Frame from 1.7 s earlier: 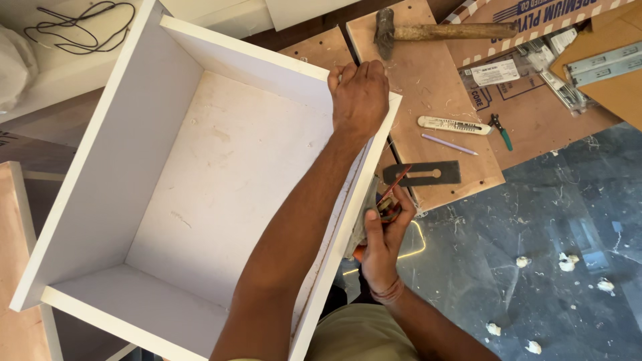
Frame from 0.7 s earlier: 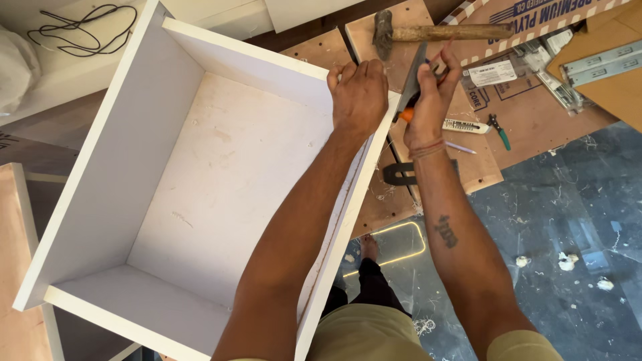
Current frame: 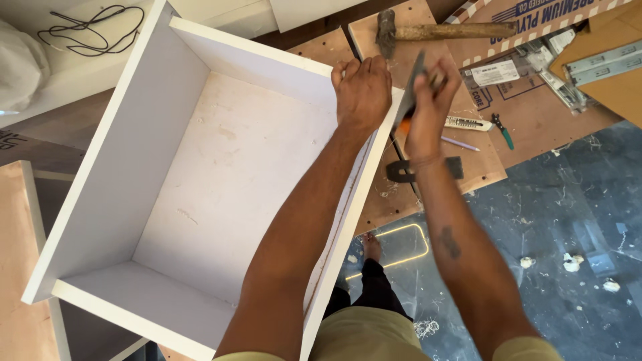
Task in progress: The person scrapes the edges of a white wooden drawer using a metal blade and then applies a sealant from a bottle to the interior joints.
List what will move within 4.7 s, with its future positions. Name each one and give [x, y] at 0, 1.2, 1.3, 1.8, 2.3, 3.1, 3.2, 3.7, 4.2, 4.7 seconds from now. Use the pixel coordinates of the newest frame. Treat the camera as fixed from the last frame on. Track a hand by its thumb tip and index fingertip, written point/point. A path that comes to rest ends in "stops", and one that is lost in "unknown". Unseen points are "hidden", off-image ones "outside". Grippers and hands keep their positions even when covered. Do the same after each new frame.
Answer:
white wooden drawer: [221, 189] [222, 187] [222, 185] [221, 190] [214, 197] [200, 207] [202, 206] [207, 203] [206, 205] [197, 207]
hand plane with orange knob: [415, 95] [382, 205] [400, 149] [379, 219] [408, 255] [374, 254] [360, 225] [404, 72] [382, 144] [342, 251]
left hand: [383, 69]/[380, 71] [386, 64]/[384, 67] [386, 66]/[384, 68] [386, 63]/[382, 65] [395, 110]/[381, 68] [339, 201]/[332, 170] [331, 197]/[333, 172] [336, 199]/[340, 175] [333, 206]/[337, 183] [328, 205]/[335, 181]
right hand: [419, 77]/[441, 57] [376, 200]/[402, 176] [401, 138]/[426, 117] [374, 221]/[398, 193] [412, 255]/[429, 235] [376, 253]/[402, 227] [362, 222]/[388, 194] [407, 62]/[422, 42] [383, 125]/[404, 106] [339, 239]/[362, 211]

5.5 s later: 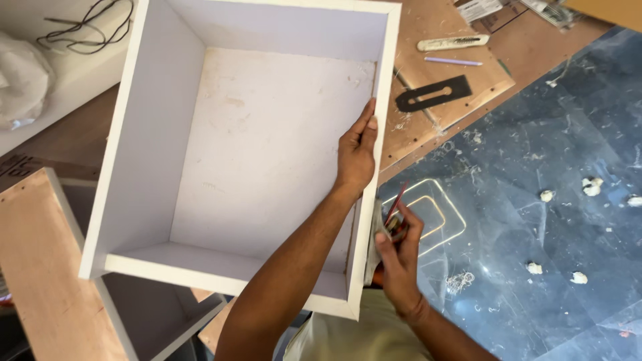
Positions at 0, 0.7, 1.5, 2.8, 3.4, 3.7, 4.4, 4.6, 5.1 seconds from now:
white wooden drawer: [246, 145] [246, 144] [245, 149] [248, 147] [244, 150] [250, 153] [252, 183] stops
hand plane with orange knob: [383, 236] [384, 211] [395, 169] [391, 230] [392, 223] [403, 273] [460, 342] [453, 360] outside
left hand: [374, 119]/[375, 99] [373, 121]/[373, 100] [376, 122]/[376, 101] [379, 117]/[377, 96] [375, 114]/[374, 94] [389, 121]/[376, 97] outside outside outside/[450, 336]
right hand: [378, 224]/[397, 191] [381, 202]/[399, 172] [390, 166]/[412, 135] [382, 222]/[405, 190] [383, 216]/[405, 184] [401, 272]/[414, 237] [486, 332]/[472, 297] [486, 348]/[450, 315] outside/[453, 321]

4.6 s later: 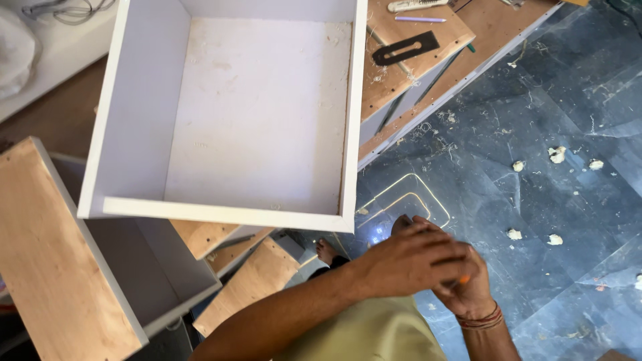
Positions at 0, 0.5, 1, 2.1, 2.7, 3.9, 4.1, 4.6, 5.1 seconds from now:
white wooden drawer: [231, 100] [231, 100] [238, 131] [229, 133] [226, 137] [225, 126] stops
hand plane with orange knob: [426, 251] [425, 272] [382, 241] [392, 240] [373, 248] [371, 199] [364, 255] [360, 265] [360, 263]
left hand: [448, 285]/[469, 269] [440, 255]/[421, 216] [362, 173]/[356, 156] [350, 247]/[353, 224] [335, 243]/[352, 231] [337, 242]/[350, 230] [335, 241]/[348, 228] stops
right hand: [455, 238]/[424, 221] [432, 252]/[426, 220] [386, 234]/[396, 202] [401, 237]/[408, 209] [382, 246]/[389, 213] [373, 194]/[382, 167] [368, 251]/[380, 219] [366, 251]/[375, 220] [365, 253]/[376, 223]

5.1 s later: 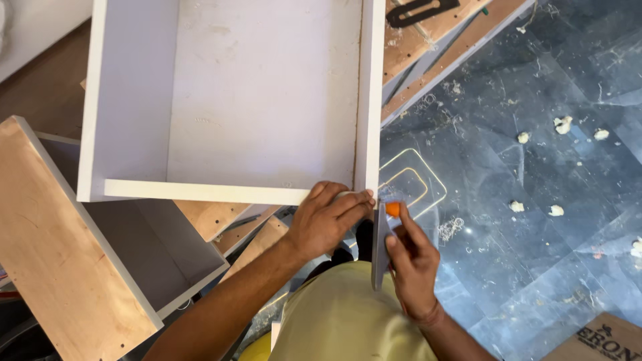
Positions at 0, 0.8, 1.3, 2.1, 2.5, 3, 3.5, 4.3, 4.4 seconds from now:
white wooden drawer: [236, 92] [237, 95] [238, 96] [240, 103] [238, 94] [245, 88] [253, 77] [261, 69] [259, 68]
hand plane with orange knob: [384, 241] [393, 148] [391, 182] [395, 141] [389, 232] [401, 120] [410, 94] [416, 35] [414, 72]
right hand: [390, 230]/[400, 199] [395, 144]/[406, 118] [393, 175]/[402, 150] [396, 127]/[407, 103] [392, 224]/[405, 192] [403, 102]/[414, 78] [414, 75]/[424, 50] [418, 14]/outside [416, 63]/[427, 41]

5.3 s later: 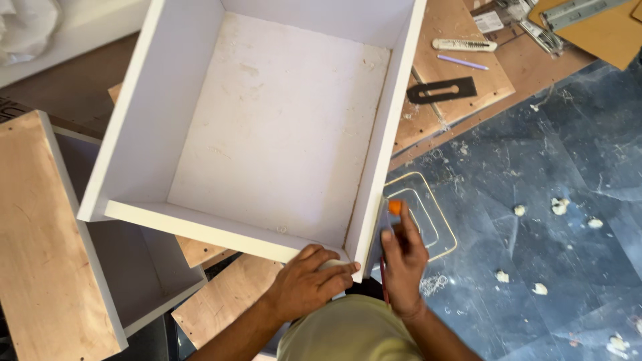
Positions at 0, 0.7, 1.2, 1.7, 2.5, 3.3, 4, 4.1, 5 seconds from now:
white wooden drawer: [259, 122] [250, 148] [239, 169] [234, 172] [245, 167] [236, 173] [244, 172] [247, 173] [268, 154]
hand plane with orange knob: [385, 239] [416, 209] [436, 333] [423, 328] [429, 354] outside outside outside [466, 116]
left hand: [343, 286]/[347, 281] [369, 270]/[353, 216] [356, 291]/[359, 234] [351, 269]/[344, 267] [349, 224]/[336, 228] [339, 288]/[352, 281] [343, 285]/[340, 261] [326, 282]/[322, 255] [328, 277]/[313, 264]
right hand: [384, 230]/[401, 202] [430, 185]/[434, 168] [451, 319]/[453, 304] [437, 310]/[438, 295] [440, 335]/[442, 321] [441, 343]/[442, 328] [443, 345]/[442, 326] [446, 343]/[443, 323] [474, 126]/[469, 94]

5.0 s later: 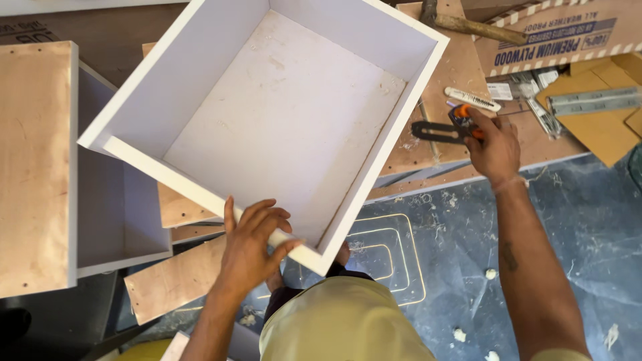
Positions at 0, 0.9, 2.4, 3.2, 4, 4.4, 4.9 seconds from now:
white wooden drawer: [271, 110] [298, 103] [311, 118] [310, 118] [227, 109] [245, 106] [252, 102]
hand plane with orange knob: [464, 122] [471, 45] [479, 64] [479, 64] hidden hidden hidden
flat slotted metal blade: [441, 132] [441, 132] [489, 125] [364, 261] [156, 219] [99, 214] [100, 196]
left hand: [300, 243]/[287, 228] [331, 269]/[326, 254] [343, 253]/[285, 238] [328, 242]/[285, 224] [225, 200]/[188, 173] [166, 182]/[165, 156] [179, 176]/[182, 170]
right hand: [468, 141]/[471, 109] [469, 56]/[462, 38] [501, 92]/[504, 91] [395, 194]/[385, 188] [292, 203]/[259, 172] [272, 192]/[244, 155] [256, 183]/[226, 148]

